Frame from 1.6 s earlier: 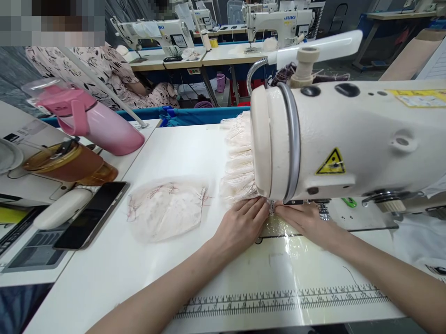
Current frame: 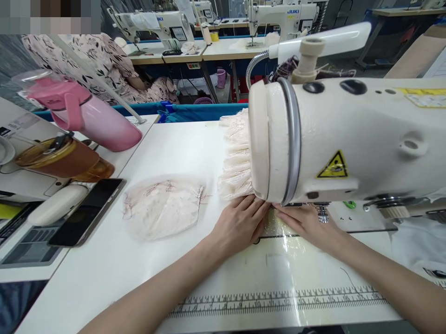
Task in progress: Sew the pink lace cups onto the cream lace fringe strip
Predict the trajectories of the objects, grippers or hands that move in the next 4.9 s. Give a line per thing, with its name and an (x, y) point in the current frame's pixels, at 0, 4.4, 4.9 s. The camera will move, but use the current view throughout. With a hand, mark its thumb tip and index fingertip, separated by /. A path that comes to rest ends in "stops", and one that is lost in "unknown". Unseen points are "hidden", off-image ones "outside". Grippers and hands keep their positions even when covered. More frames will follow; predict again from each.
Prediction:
pink lace cup: (164, 208) (267, 243) (267, 243)
left hand: (265, 217)/(272, 204) (278, 236)/(281, 211) (278, 237)/(281, 211)

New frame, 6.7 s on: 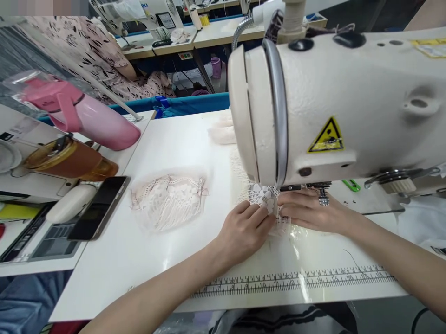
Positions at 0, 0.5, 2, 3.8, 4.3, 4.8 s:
pink lace cup: (265, 200) (265, 202) (260, 198) (258, 189) (257, 188) (254, 186)
left hand: (266, 218)/(273, 222) (269, 223)/(274, 219) (255, 214)/(266, 212) (269, 207)/(277, 196) (265, 207)/(271, 204) (259, 211)/(272, 196)
right hand: (290, 211)/(285, 214) (290, 216)/(282, 218) (285, 213)/(269, 214) unknown

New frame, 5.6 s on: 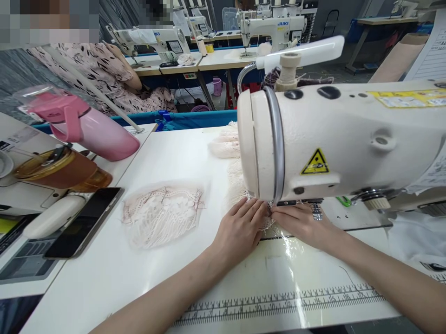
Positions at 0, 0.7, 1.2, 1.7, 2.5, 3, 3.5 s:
pink lace cup: (251, 199) (252, 200) (249, 193) (248, 191) (246, 189) stops
left hand: (260, 223)/(268, 208) (265, 226)/(276, 212) (256, 220)/(267, 212) (259, 220)/(269, 211) (264, 220)/(270, 207) stops

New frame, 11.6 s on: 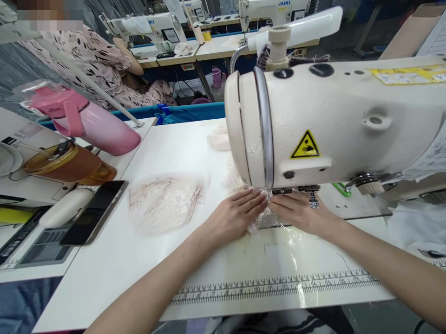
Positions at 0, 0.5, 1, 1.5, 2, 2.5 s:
pink lace cup: (260, 212) (256, 209) (256, 205) (257, 199) (256, 193) (253, 188)
left hand: (250, 215)/(270, 204) (248, 210)/(265, 200) (253, 217)/(263, 199) (260, 219)/(266, 199) (261, 216)/(267, 199) (260, 210)/(264, 207)

